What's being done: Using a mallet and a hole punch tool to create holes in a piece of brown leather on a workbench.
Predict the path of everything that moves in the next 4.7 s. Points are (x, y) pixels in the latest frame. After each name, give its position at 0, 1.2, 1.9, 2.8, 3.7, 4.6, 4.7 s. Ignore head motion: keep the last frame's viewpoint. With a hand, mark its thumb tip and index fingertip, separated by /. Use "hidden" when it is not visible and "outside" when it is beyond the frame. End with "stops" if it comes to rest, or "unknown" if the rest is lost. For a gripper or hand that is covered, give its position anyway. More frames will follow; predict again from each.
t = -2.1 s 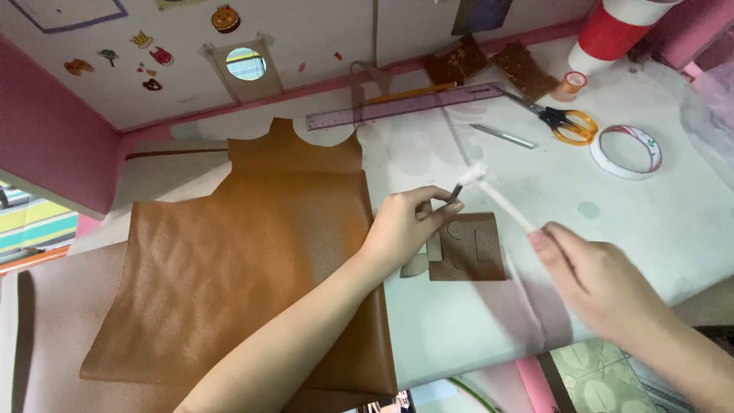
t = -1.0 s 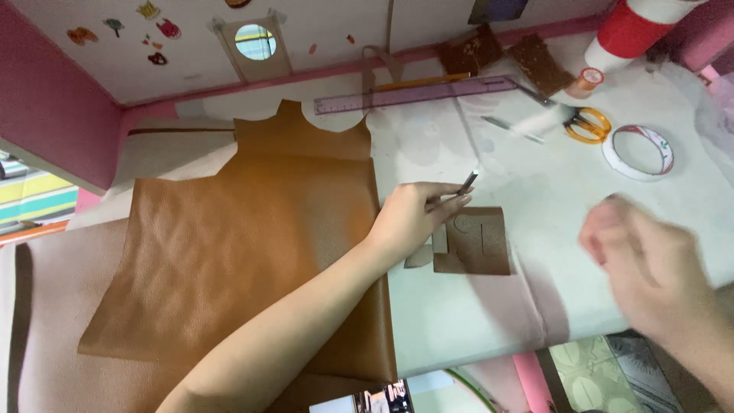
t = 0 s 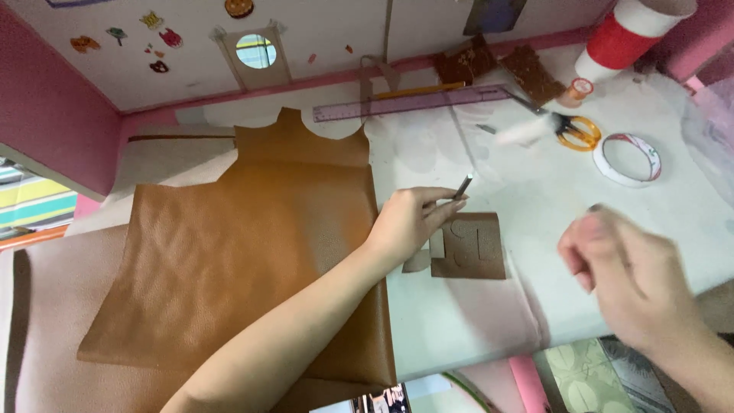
small white mallet: (548, 166) (511, 228) (513, 214) (529, 208) (541, 198) (507, 219) (492, 229)
right hand: (587, 220)/(574, 275) (538, 255)/(543, 296) (519, 267)/(482, 303) (525, 259)/(494, 294) (533, 252)/(508, 286) (508, 270)/(490, 301) (499, 266)/(487, 311)

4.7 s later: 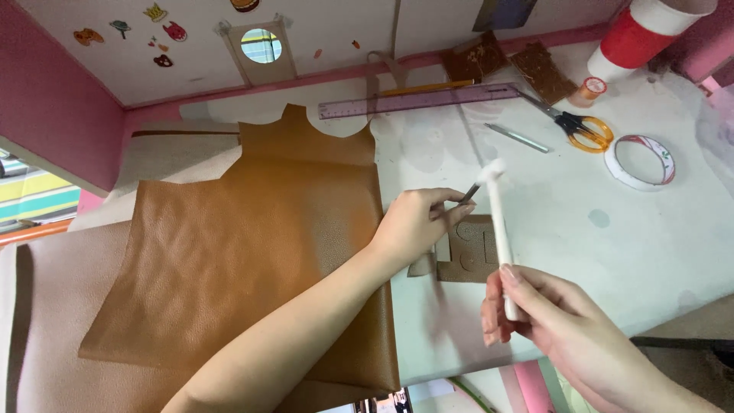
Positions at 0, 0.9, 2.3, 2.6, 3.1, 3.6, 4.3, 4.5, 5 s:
small white mallet: (500, 229) (508, 226) (492, 239) (500, 230) (539, 204) (503, 225) (529, 207) (500, 231) (569, 187)
right hand: (507, 267)/(494, 313) (517, 262)/(497, 298) (510, 270)/(494, 318) (511, 267)/(492, 317) (532, 260)/(525, 310) (513, 270)/(487, 313) (539, 257)/(518, 312) (520, 273)/(489, 318) (582, 247)/(543, 291)

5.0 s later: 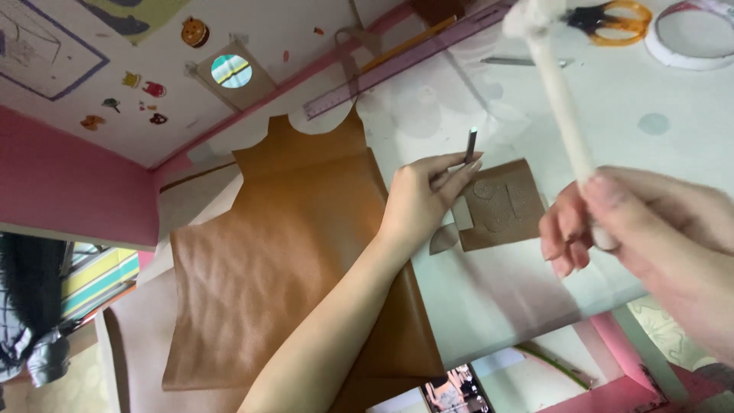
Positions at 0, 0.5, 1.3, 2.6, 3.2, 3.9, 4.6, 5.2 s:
small white mallet: (565, 112) (531, 190) (529, 162) (557, 154) (721, 71) (613, 108) (599, 118) (630, 95)
left hand: (476, 169)/(481, 159) (466, 177)/(481, 166) (482, 170)/(483, 166) (478, 171)/(481, 174) (471, 172)/(479, 177) (471, 171)/(485, 173) (469, 168)/(482, 161) (467, 164)/(473, 152)
right hand: (599, 182)/(566, 246) (554, 193)/(540, 265) (554, 215)/(533, 270) (602, 196)/(576, 244) outside (673, 97)/(654, 123) (637, 123)/(636, 126) (665, 114)/(664, 117)

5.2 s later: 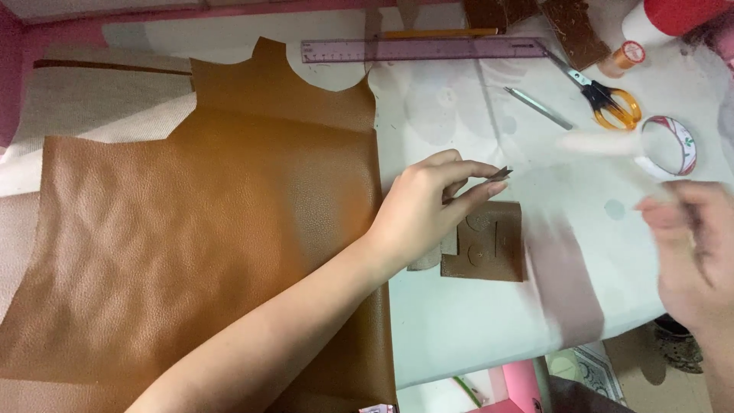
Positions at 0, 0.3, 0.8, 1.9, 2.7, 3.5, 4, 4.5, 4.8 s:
small white mallet: (637, 178) (634, 168) (587, 187) (632, 189) (597, 194) (595, 181) (604, 175) stops
metal hole punch: (494, 179) (495, 176) (495, 177) (498, 180) (497, 178) (492, 187) (489, 185) (497, 186) (518, 181)
left hand: (495, 189)/(500, 177) (496, 187)/(499, 179) (493, 189)/(496, 185) (496, 190)/(497, 185) (491, 191)/(495, 188) (495, 196)/(495, 190) (495, 198)/(491, 190) (481, 201)/(493, 187) (487, 194)/(493, 179)
right hand: (664, 208)/(649, 207) (647, 218)/(636, 215) (639, 218)/(629, 214) (659, 225)/(643, 213) (619, 231)/(604, 221) (598, 207)/(589, 179) (577, 220)/(580, 178) (503, 205)/(492, 183) (508, 190)/(499, 187)

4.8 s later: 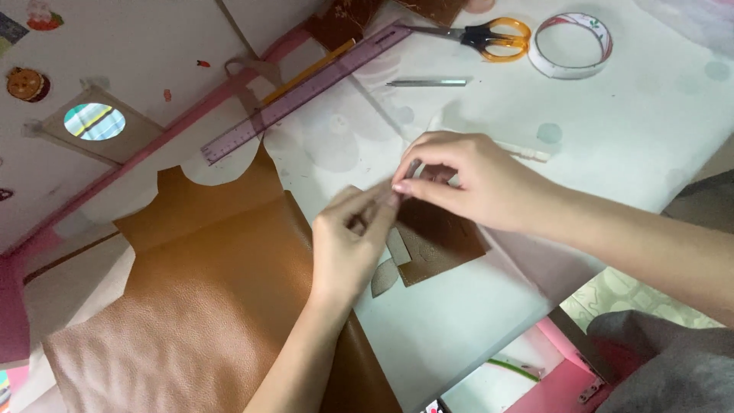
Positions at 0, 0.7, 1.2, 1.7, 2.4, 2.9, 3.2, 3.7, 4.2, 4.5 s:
small white mallet: (495, 145) (495, 145) (495, 145) (495, 145) (495, 145) (495, 145) (495, 145) (495, 145) (468, 144) (469, 133)
metal hole punch: (407, 176) (423, 168) (401, 182) (423, 170) (429, 167) (425, 171) (410, 177) (402, 188) (393, 184) (388, 187)
left hand: (392, 199)/(396, 180) (372, 206)/(371, 173) (375, 208)/(379, 180) (379, 210)/(382, 181) (377, 210)/(382, 179) (377, 209)/(381, 179) (374, 210)/(381, 179) (396, 200)/(398, 180) (391, 198)/(394, 189) (390, 199)/(389, 190)
right hand: (401, 189)/(396, 189) (420, 171)/(414, 169) (399, 195)/(397, 195) (415, 186)/(404, 186) (421, 177)/(409, 183) (417, 182)/(407, 187) (400, 193)/(400, 198) (410, 199)/(409, 210) (456, 158)/(444, 134) (477, 135)/(465, 124)

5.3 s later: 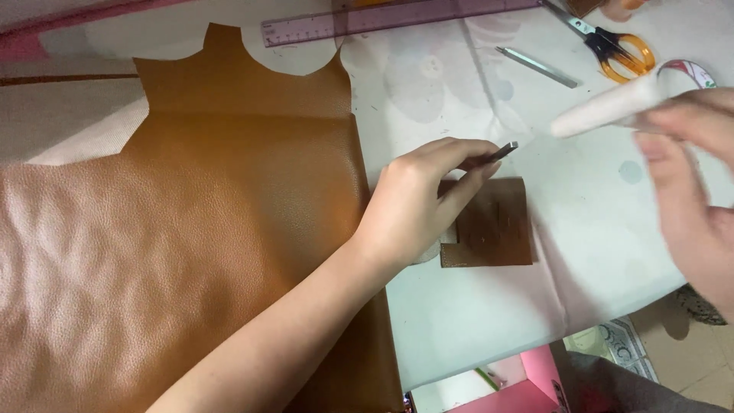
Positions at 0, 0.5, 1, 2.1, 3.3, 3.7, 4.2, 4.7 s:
small white mallet: (642, 117) (630, 118) (565, 139) (591, 163) (636, 135) (593, 160) (588, 168) (594, 162)
right hand: (646, 134)/(639, 113) (627, 138)/(619, 121) (590, 153)/(572, 130) (622, 184)/(620, 149) (635, 184)/(640, 147) (610, 194)/(605, 160) (608, 195)/(601, 161) (616, 185)/(599, 157)

